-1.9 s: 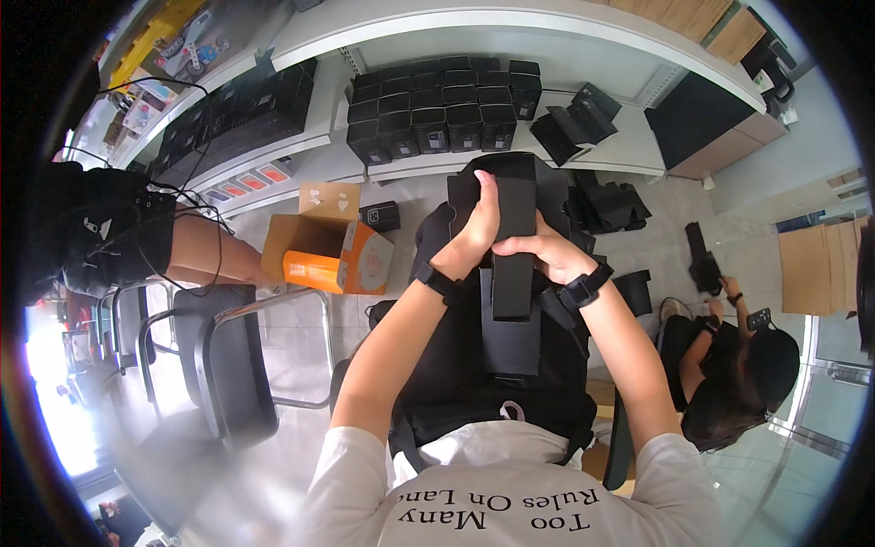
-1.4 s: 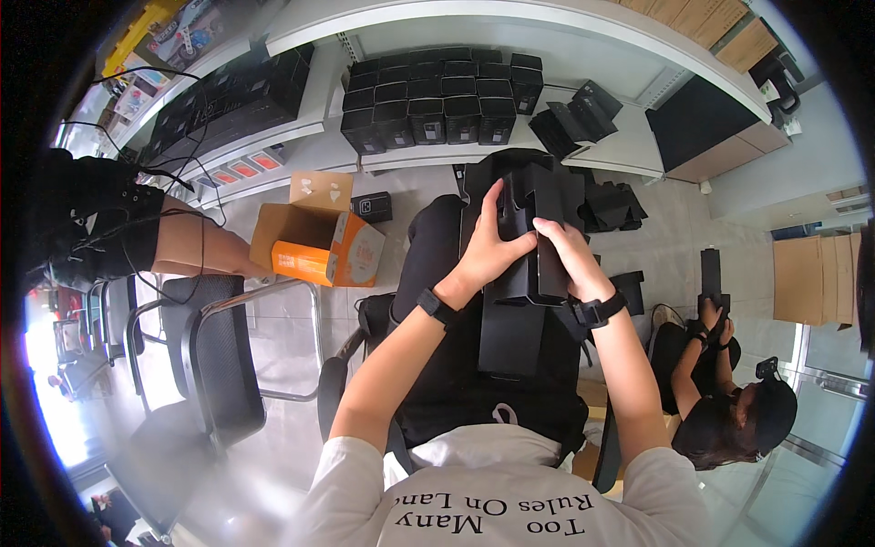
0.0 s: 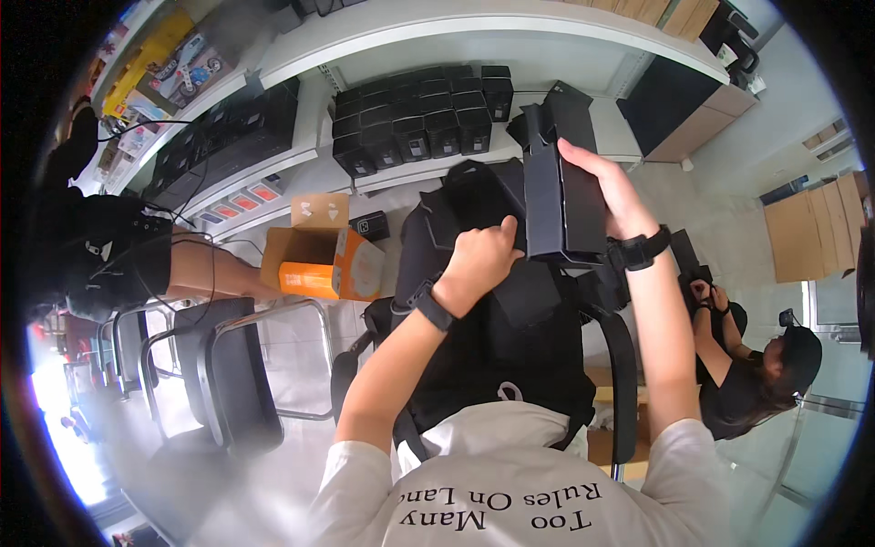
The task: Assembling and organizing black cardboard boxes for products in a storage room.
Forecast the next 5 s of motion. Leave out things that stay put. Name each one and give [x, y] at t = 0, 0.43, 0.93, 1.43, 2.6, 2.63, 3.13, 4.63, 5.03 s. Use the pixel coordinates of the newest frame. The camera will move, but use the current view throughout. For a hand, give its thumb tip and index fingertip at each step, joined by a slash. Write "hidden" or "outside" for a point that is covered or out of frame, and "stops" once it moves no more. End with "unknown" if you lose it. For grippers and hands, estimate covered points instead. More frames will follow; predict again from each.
black folded cardboard insert: [562, 196] [458, 240] [414, 228] [405, 248] [427, 286] [424, 290] [444, 310] [438, 262] [426, 244]
black flap box with white logo: [495, 232] [385, 308] [382, 291] [390, 306] [436, 298] [433, 301] [433, 304] [463, 235] [461, 218]
left hand: [515, 255]/[504, 235] [453, 300]/[431, 268] [429, 357]/[421, 271] [482, 340]/[459, 301] [392, 306]/[389, 309] [393, 307]/[389, 313] [415, 318]/[402, 320] [419, 310]/[378, 254] [386, 284]/[375, 272]
right hand: [567, 143]/[551, 161] [417, 236]/[413, 214] [381, 212]/[383, 207] [379, 222]/[378, 243] [452, 314]/[402, 264] [456, 315]/[405, 265] [479, 328]/[418, 288] [509, 256]/[494, 250] [496, 222]/[485, 240]

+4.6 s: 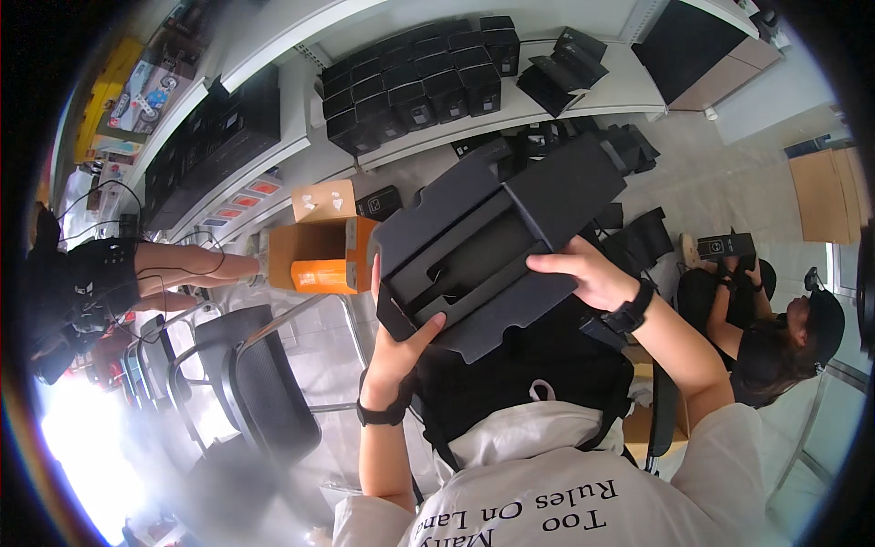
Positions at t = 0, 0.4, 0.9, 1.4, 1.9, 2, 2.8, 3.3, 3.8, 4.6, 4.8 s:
black folded cardboard insert: [458, 263] [443, 236] [399, 280] hidden hidden hidden hidden hidden hidden hidden hidden
black flap box with white logo: [485, 246] [471, 221] [453, 248] [451, 337] [461, 318] [467, 278] [551, 295] [545, 265] [557, 244] [539, 284] [532, 281]
flat black cardboard envelope: hidden hidden [546, 196] [546, 196] [544, 193] [560, 185] [561, 259] [538, 263] [527, 254] hidden hidden
left hand: [442, 318]/[388, 257] [403, 285]/[389, 270] [369, 313]/[384, 314] [337, 339]/[347, 340] [336, 316]/[345, 315] [345, 304]/[355, 302] [480, 258]/[470, 235] [496, 261]/[479, 237] [453, 281]/[431, 240] [488, 360]/[429, 293] [493, 352]/[439, 294]
right hand: [541, 251]/[523, 241] [522, 205]/[510, 225] [608, 198]/[608, 200] [553, 218]/[559, 200] [559, 206]/[564, 198] [577, 191]/[582, 185] [589, 239]/[580, 225] [571, 258]/[563, 230] [645, 275]/[612, 256] [598, 277]/[584, 237] [585, 281]/[575, 243]

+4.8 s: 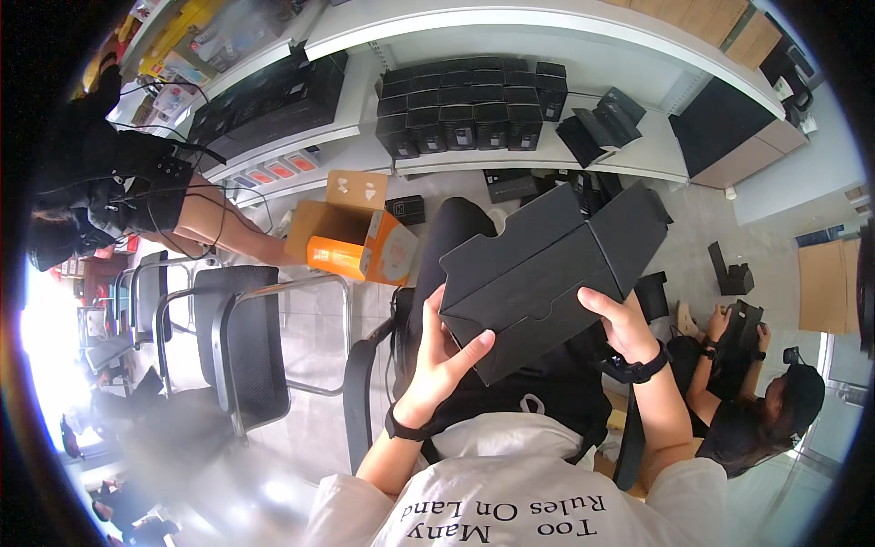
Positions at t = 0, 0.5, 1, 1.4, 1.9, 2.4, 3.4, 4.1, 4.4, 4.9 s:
black flap box with white logo: [536, 284] [550, 296] [525, 289] [541, 283] [522, 281] [536, 269] [534, 274] [541, 271] [544, 266] [542, 264]
left hand: [490, 336]/[453, 278] [468, 315]/[475, 300] [479, 290]/[456, 265] [501, 299]/[467, 264] [496, 304]/[458, 260] [489, 299]/[467, 248] [507, 313]/[477, 258] [493, 313]/[481, 259] [496, 305]/[471, 252] [500, 296]/[470, 247]
right hand: [582, 294]/[579, 264] [575, 282]/[580, 252] [577, 291]/[570, 239] [578, 267]/[583, 230] [586, 295]/[570, 245] [591, 251]/[579, 221] [590, 255]/[584, 217] [582, 259]/[587, 220] [584, 254]/[592, 218] [591, 246]/[590, 221]

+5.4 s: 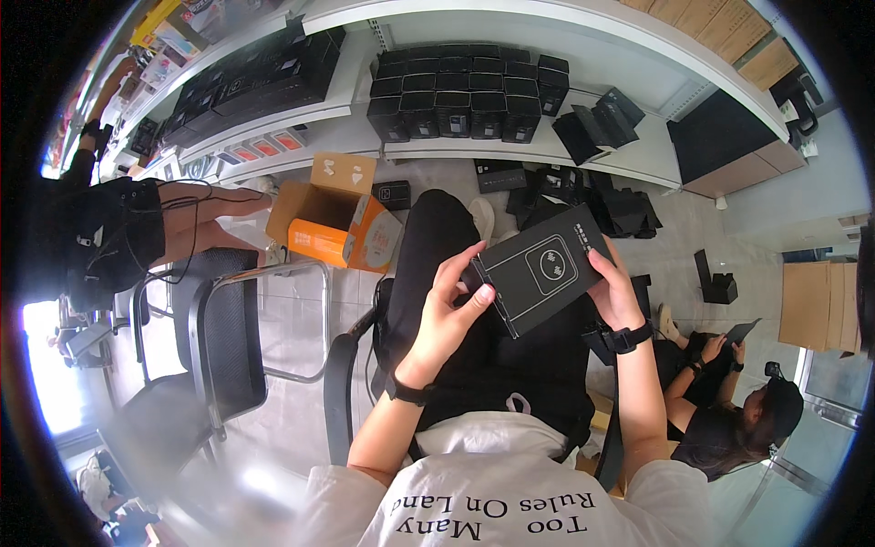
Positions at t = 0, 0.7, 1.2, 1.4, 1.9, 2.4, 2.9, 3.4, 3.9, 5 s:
black flap box with white logo: [540, 269] [545, 268] [541, 266] [538, 263] [483, 250] [449, 309] [438, 321] [437, 319] [437, 312] [435, 244]
black printed box sleeve: [593, 127] [593, 127] [593, 127] [593, 127] [593, 127] [593, 127] [597, 128] [601, 121] [599, 125] [609, 223]
left hand: [493, 292]/[481, 249] [494, 287]/[476, 241] [492, 282]/[458, 236] [493, 280]/[469, 245] [433, 247]/[431, 241] [396, 288]/[386, 292] [403, 293]/[394, 303] [405, 288]/[398, 299] [399, 278]/[394, 290] [359, 272]/[360, 229]
right hand: [593, 251]/[585, 230] [592, 252]/[593, 226] [596, 252]/[596, 222] [593, 254]/[591, 226] [644, 173]/[639, 172] [603, 153]/[602, 160] [598, 149]/[598, 153] [596, 141]/[594, 147] [589, 134]/[590, 138] [669, 194]/[659, 197]

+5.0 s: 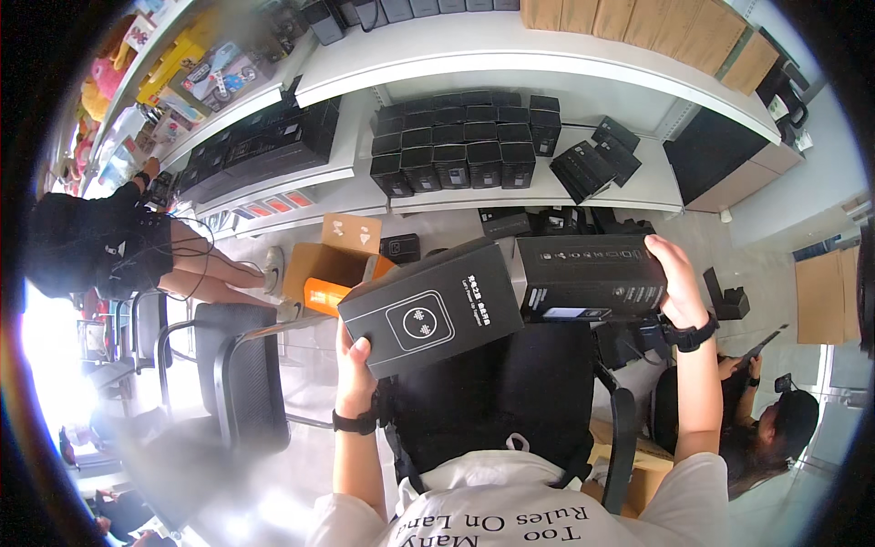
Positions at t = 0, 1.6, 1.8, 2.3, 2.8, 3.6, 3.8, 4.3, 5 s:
black flap box with white logo: [431, 310] [431, 352] [429, 340] [430, 339] [422, 335] hidden hidden hidden hidden
black printed box sleeve: [591, 278] [570, 318] [572, 311] [559, 317] [558, 317] [504, 297] [552, 253] [555, 141] [546, 144]
left hand: [363, 341]/[364, 298] [365, 381]/[358, 321] [371, 377]/[354, 317] [382, 363]/[366, 311] [407, 361]/[396, 313] [423, 285]/[447, 277] [439, 277]/[453, 286] [449, 305]/[461, 329] [447, 302]/[461, 326]
right hand: [651, 238]/[642, 243] [622, 251]/[609, 261] [624, 253]/[612, 260] [618, 259]/[604, 268] [640, 262]/[584, 265] [551, 306]/[564, 252] [576, 271]/[601, 219] [568, 159]/[565, 123] [552, 159]/[548, 130]

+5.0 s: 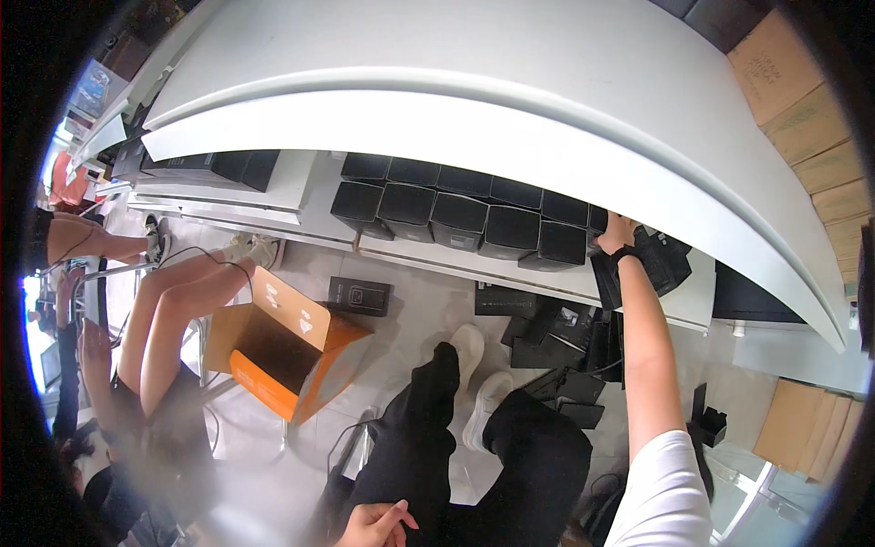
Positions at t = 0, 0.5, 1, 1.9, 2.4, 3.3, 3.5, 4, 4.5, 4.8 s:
black printed box sleeve: [597, 222] [586, 241] [598, 222] stops
left hand: [401, 500]/[414, 528] [409, 497]/[420, 520] [643, 345]/[610, 352] [588, 150]/[588, 137] [599, 227]/[626, 198] [618, 172]/[626, 165] [616, 172]/[625, 158] [628, 196]/[637, 173] [564, 242]/[585, 206] [605, 183]/[612, 150]
right hand: [596, 241]/[606, 198] [600, 240]/[604, 203] [604, 312]/[624, 286] [623, 308]/[641, 291] [618, 312]/[641, 291] [624, 309]/[641, 293] [624, 309]/[641, 293] [619, 309]/[641, 293] [616, 314]/[640, 293] [635, 322]/[640, 319]

